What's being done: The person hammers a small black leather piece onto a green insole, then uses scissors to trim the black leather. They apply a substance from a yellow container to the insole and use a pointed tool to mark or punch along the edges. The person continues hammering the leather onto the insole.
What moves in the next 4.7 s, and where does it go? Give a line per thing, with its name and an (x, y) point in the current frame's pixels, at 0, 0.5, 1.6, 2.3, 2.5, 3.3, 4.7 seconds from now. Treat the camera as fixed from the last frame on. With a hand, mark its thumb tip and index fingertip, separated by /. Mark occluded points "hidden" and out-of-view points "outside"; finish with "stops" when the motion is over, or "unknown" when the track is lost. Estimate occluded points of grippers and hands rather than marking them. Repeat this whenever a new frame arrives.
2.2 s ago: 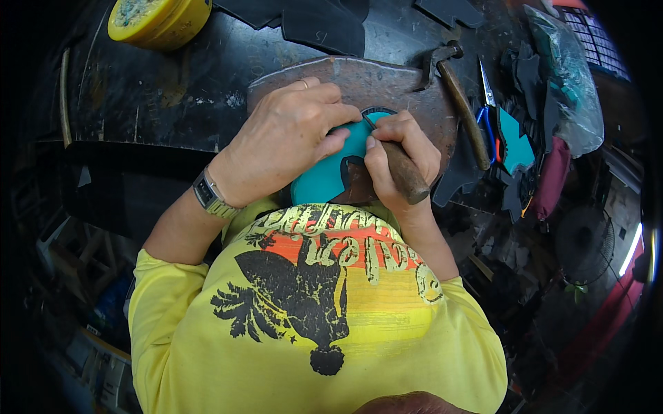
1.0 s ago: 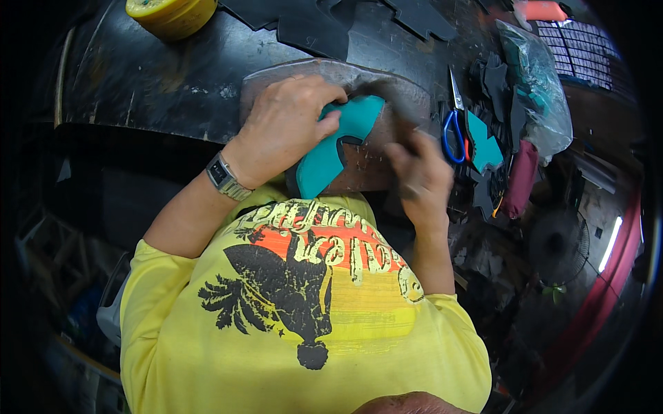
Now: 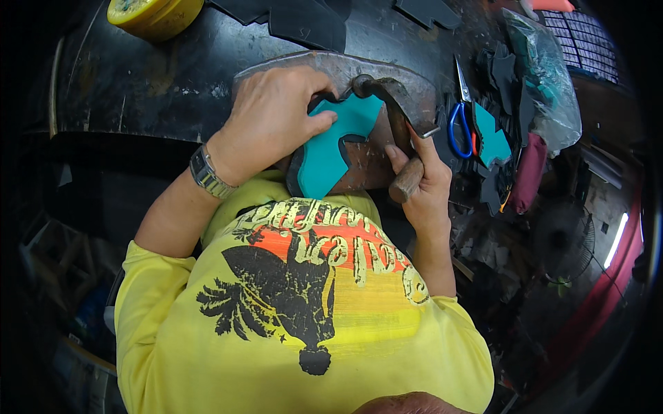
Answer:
teal and black leather piece: (334, 138) (336, 137) (336, 145) (334, 150) (334, 152) (320, 147) (315, 142)
wooden-handled hammer: (400, 122) (432, 132) (415, 123) (412, 107) stops
wooden-handled awl: (408, 177) (434, 204) (429, 186) (368, 175) (362, 171) (337, 184) (331, 184)
left hand: (325, 116)/(324, 96) (327, 123)/(331, 109) (327, 132)/(330, 123) (327, 135)/(331, 127) (326, 134)/(330, 126) (303, 122)/(304, 112) (290, 117)/(296, 108)
right hand: (387, 152)/(402, 117) (396, 163)/(417, 128) (398, 156)/(418, 123) (347, 154)/(354, 147) (341, 155)/(351, 147) (333, 175)/(341, 165) (330, 171)/(334, 157)

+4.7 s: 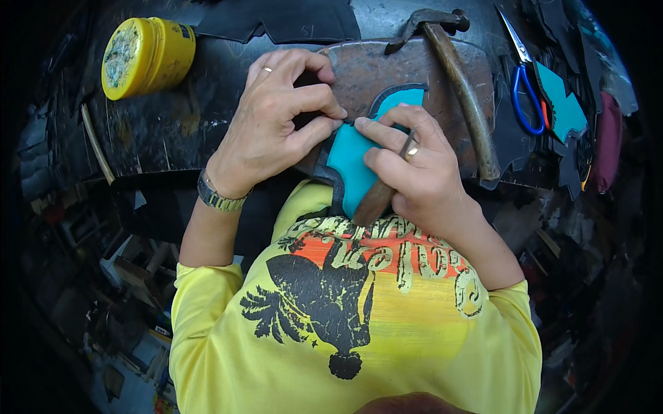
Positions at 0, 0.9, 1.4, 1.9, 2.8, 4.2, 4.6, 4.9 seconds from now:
teal and black leather piece: (357, 145) (358, 149) (354, 147) (353, 149) (357, 147) (385, 130) stops
wooden-handled hammer: (461, 85) (461, 85) (461, 85) (461, 85) (461, 85) (461, 85) (471, 49) (505, 52)
wooden-handled awl: (382, 188) (391, 194) (382, 198) (378, 203) (380, 198) (518, 61) (483, 4) (483, 4)
left hand: (326, 123)/(328, 113) (324, 123)/(328, 111) (316, 125)/(316, 111) (314, 124)/(314, 111) (329, 120)/(321, 99) (372, 160)/(372, 140) stops
right hand: (381, 172)/(380, 159) (383, 172)/(386, 166) (379, 183)/(376, 167) (377, 188)/(373, 168) (385, 175)/(381, 165) (485, 51)/(501, 41) (482, 62)/(490, 29) (501, 67)/(507, 33)

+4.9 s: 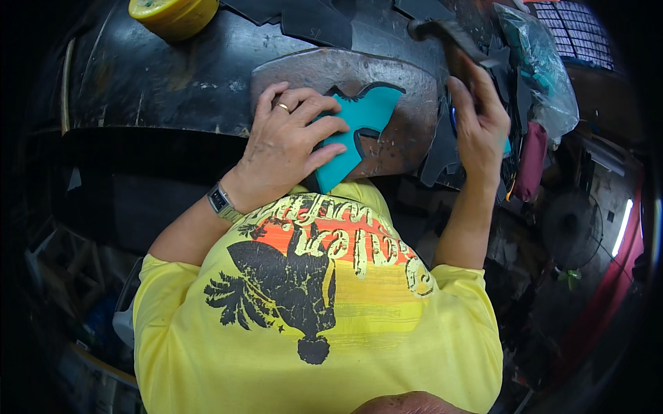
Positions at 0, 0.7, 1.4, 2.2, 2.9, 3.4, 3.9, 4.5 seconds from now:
teal and black leather piece: (351, 123) (350, 128) (348, 128) (346, 107) (354, 86) (350, 81) (352, 84) (382, 104)
wooden-handled hammer: (460, 67) (393, 131) (380, 126) (445, 112) (433, 143) (417, 141) (462, 135) (472, 128)
left hand: (336, 150)/(339, 129) (337, 142)/(338, 122) (333, 141)/(335, 121) (337, 69)/(340, 59) (327, 104)/(338, 81) (289, 53)/(323, 39) (288, 49)/(322, 40) (350, 93)/(350, 76)
right hand: (449, 87)/(458, 65) (396, 149)/(399, 115) (379, 144)/(378, 110) (430, 134)/(449, 99) (411, 171)/(425, 132) (408, 159)/(417, 125) (449, 156)/(462, 129) (456, 151)/(473, 123)

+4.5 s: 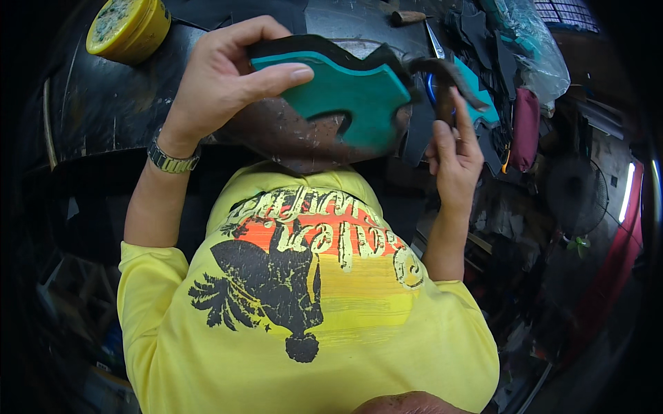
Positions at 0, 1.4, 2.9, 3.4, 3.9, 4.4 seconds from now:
teal and black leather piece: (337, 88) (327, 134) (339, 134) (338, 139) (329, 137) (329, 135)
wooden-handled hammer: (444, 98) (393, 132) (394, 126) (419, 117) (388, 122) (432, 119)
left hand: (300, 82)/(298, 65) (316, 112)/(331, 90) (317, 125)/(332, 103) (314, 123)/(335, 98) (319, 119)/(331, 96) (321, 116)/(324, 103)
right hand: (435, 126)/(451, 94) (388, 156)/(391, 119) (397, 152)/(398, 119) (394, 144)/(403, 112) (380, 147)/(385, 115) (401, 147)/(416, 114)

